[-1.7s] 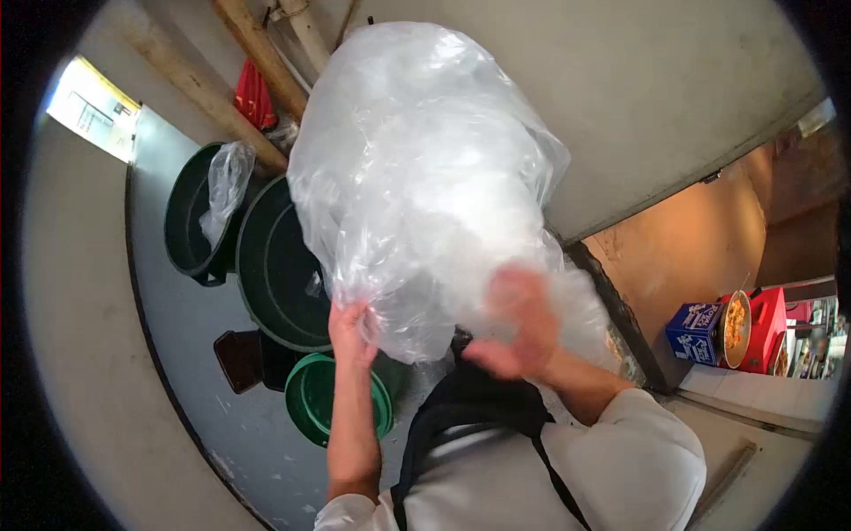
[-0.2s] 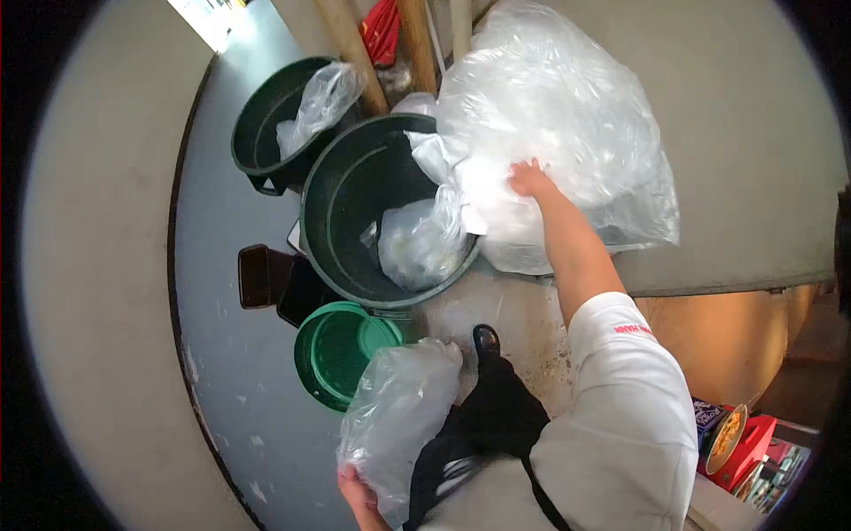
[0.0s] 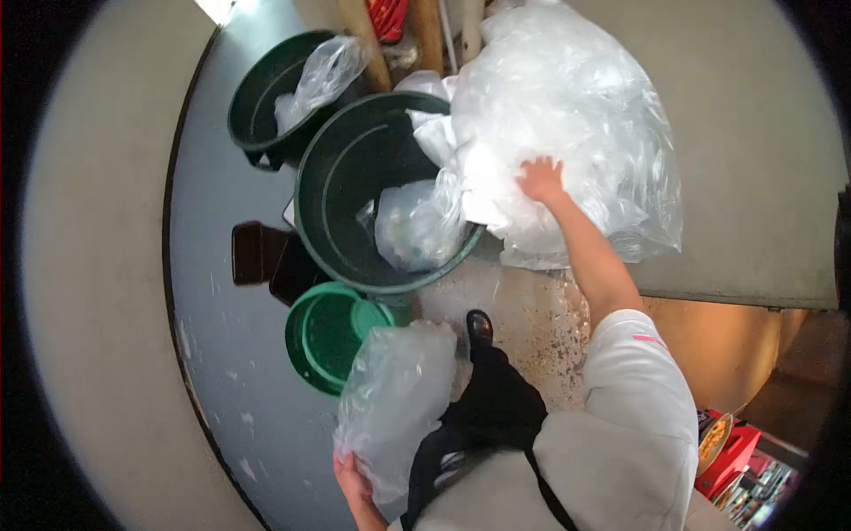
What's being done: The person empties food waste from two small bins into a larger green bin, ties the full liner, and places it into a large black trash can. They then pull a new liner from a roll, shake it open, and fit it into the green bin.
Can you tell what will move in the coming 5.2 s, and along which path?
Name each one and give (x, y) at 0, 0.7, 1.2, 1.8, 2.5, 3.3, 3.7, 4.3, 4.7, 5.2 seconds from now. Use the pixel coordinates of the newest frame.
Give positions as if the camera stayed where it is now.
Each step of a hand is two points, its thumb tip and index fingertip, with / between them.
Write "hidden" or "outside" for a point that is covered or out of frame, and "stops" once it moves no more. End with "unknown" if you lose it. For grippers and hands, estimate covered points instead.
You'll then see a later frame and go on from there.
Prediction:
clear plastic bin liner: (394, 398) (331, 466) (310, 498) (375, 500) (378, 516) (360, 498) (356, 499) (383, 478) (413, 475) (461, 451)
left hand: (350, 452)/(343, 438) (255, 503)/(267, 499) (261, 522)/(272, 508) (254, 503)/(226, 501) (288, 501)/(258, 497) (256, 488)/(245, 476) (240, 501)/(231, 481) (208, 530)/(201, 506) outside/(198, 521) outside/(279, 528)
right hand: (519, 179)/(527, 163) (373, 374)/(394, 343) (395, 481)/(386, 456) (278, 507)/(288, 443) outside (335, 487)/(354, 474) outside (572, 399)/(580, 367) (590, 334)/(593, 320) (516, 321)/(472, 339)

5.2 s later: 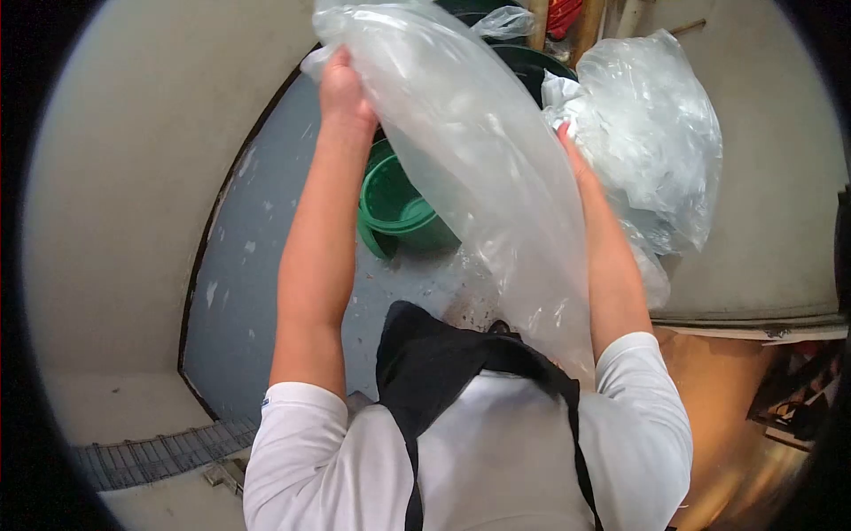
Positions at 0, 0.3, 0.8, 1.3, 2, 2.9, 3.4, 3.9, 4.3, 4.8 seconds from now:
clear plastic bin liner: (485, 166) (425, 223) (421, 190) (370, 169) (406, 170) (394, 188) (397, 197) (364, 244) (375, 244) (370, 185)
bright green round bin: (406, 206) (406, 206) (406, 206) (406, 206) (406, 206) (406, 206) (412, 185) (379, 230) stops
left hand: (352, 45)/(381, 35) (322, 149)/(326, 152) (377, 185)/(378, 196) (342, 183)/(351, 189) (350, 165)/(341, 160) (348, 143)/(352, 149) (385, 155)/(388, 145) (332, 221)/(333, 208) (358, 199)/(360, 183) (338, 162)/(343, 140)
right hand: (563, 123)/(527, 141) (502, 279)/(488, 257) (424, 166)/(428, 167) (366, 137)/(377, 129) (510, 167)/(497, 172) (401, 245)/(396, 243) (434, 228)/(436, 226) (418, 248)/(424, 249) (442, 238)/(459, 235) (444, 211)/(450, 206)

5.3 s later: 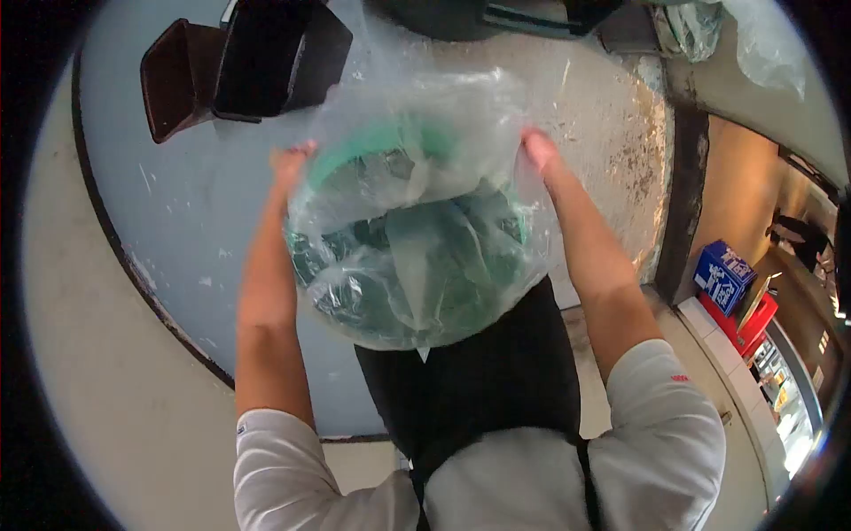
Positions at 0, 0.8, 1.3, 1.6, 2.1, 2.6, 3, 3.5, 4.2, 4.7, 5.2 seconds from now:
clear plastic bin liner: (419, 219) (408, 235) (406, 226) (404, 202) (420, 194) (424, 192) (414, 193) (414, 229) (426, 240) (440, 260) (439, 262)
left hand: (309, 142)/(300, 147) (262, 304)/(278, 290) (304, 299)/(316, 296) (302, 201)/(316, 195) (271, 88)/(314, 79) (262, 108)/(278, 111) (238, 115)/(287, 68) (342, 100)/(333, 124) (411, 104)/(398, 115) (461, 175)/(459, 176) (459, 152)/(460, 149)
right hand: (519, 126)/(511, 127) (547, 271)/(527, 263) (502, 292)/(489, 285) (526, 197)/(505, 193) (546, 94)/(524, 92) (601, 105)/(571, 91) (556, 94)/(536, 76) (446, 135)/(436, 106) (430, 146)/(426, 141) (449, 153)/(451, 160) (472, 154)/(472, 151)

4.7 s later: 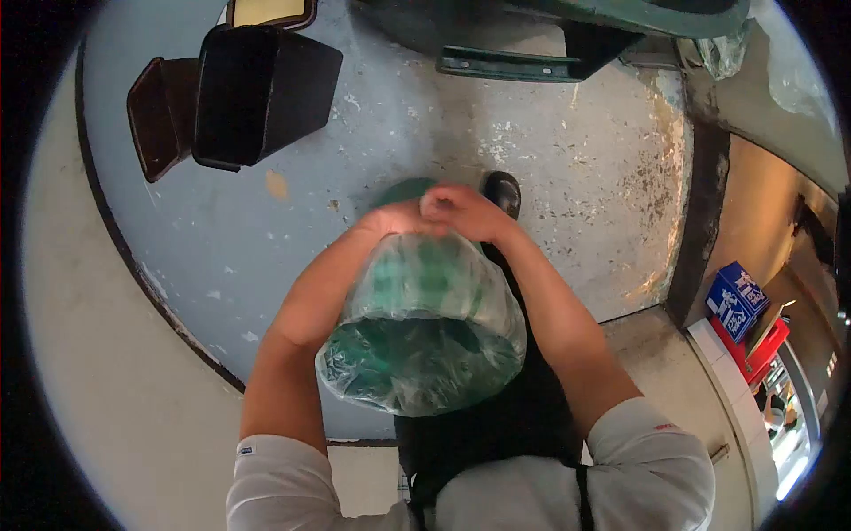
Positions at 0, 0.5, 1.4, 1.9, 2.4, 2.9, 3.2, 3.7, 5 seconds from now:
left hand: (447, 228)/(447, 224) (444, 202)/(449, 193) (432, 220)/(429, 213) (419, 208)/(418, 203) (403, 223)/(398, 227) (450, 234)/(445, 238) (450, 237)/(453, 243) (437, 232)/(431, 230) (286, 279)/(303, 267)
right hand: (429, 211)/(432, 217) (458, 206)/(459, 200) (441, 200)/(435, 189) (441, 215)/(439, 210) (466, 263)/(462, 260) (458, 242)/(471, 245) (436, 206)/(443, 224) (447, 241)/(446, 241) (521, 331)/(508, 283)

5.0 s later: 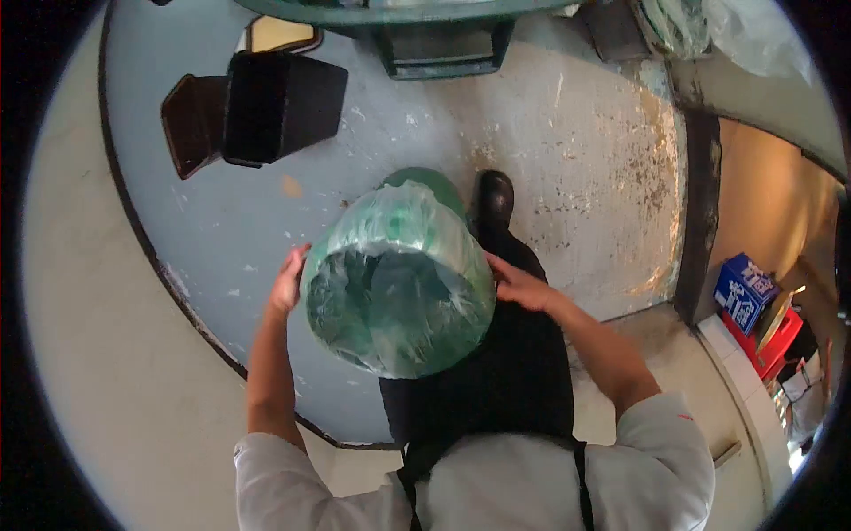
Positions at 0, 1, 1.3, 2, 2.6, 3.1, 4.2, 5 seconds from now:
clear plastic bin liner: (398, 281) (369, 261) stops
bright green round bin: (400, 276) (379, 263) stops
left hand: (295, 250)/(310, 245) (374, 394)/(347, 379) (384, 410)/(384, 407) unknown
right hand: (489, 292)/(481, 254) (564, 337)/(576, 315) (758, 164)/(763, 158) unknown

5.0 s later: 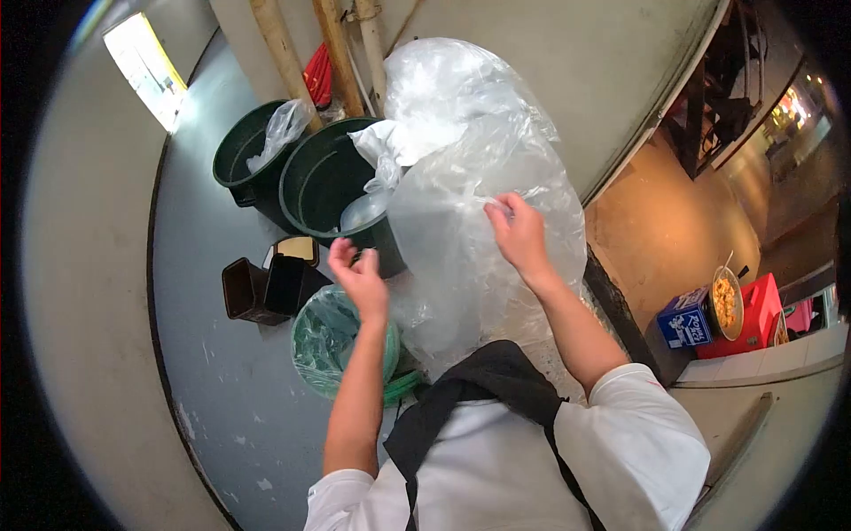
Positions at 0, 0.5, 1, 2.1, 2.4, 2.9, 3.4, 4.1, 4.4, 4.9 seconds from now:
clear plastic bin liner: (479, 239) (459, 273) (427, 248) (421, 254) (446, 236) (301, 331) (274, 342) (384, 284) (370, 300) (430, 368)
left hand: (377, 251)/(347, 239) (369, 253)/(367, 239) (295, 249)/(293, 227) (317, 224)/(306, 212) (384, 248)/(372, 230) (211, 253)/(213, 242) (164, 263)/(169, 258) (321, 331)/(336, 332) (333, 332)/(319, 346) (374, 344)/(367, 345)
right hand: (487, 207)/(496, 204) (461, 199)/(461, 172) (489, 130)/(489, 123) (392, 207)/(389, 163) (336, 289)/(312, 279) (329, 361)/(315, 353) (371, 384)/(356, 375) (390, 217)/(380, 217) (347, 251)/(335, 250) (361, 327)/(359, 312)

